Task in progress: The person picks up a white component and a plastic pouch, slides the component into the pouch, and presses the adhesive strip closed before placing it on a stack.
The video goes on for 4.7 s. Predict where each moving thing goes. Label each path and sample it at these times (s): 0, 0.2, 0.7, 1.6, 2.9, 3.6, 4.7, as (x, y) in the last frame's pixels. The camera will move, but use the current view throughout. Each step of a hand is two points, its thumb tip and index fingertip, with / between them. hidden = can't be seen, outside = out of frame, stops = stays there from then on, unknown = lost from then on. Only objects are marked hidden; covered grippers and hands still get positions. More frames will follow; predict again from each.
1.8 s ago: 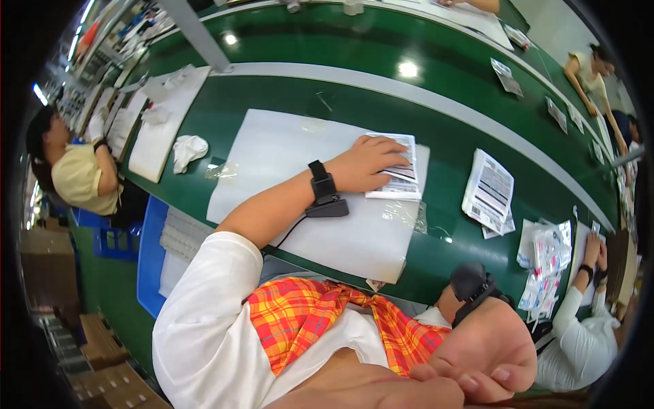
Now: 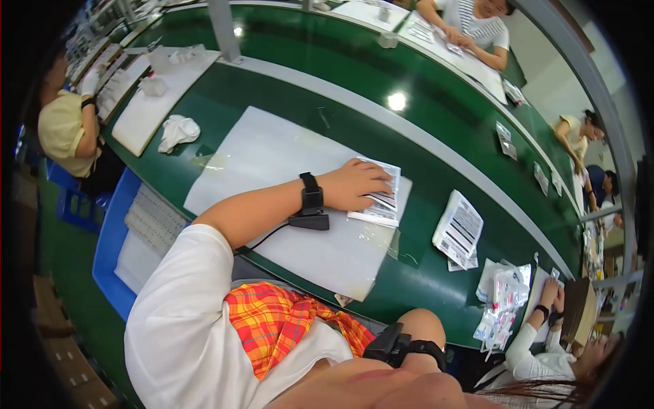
small white component: (387, 40) (387, 40) (387, 40) (387, 40) (428, 59) (424, 107) (381, 187)
right hand: outside outside outside (402, 403)/(410, 404) (409, 67)/(415, 63) (423, 114)/(423, 109) (370, 197)/(387, 186)

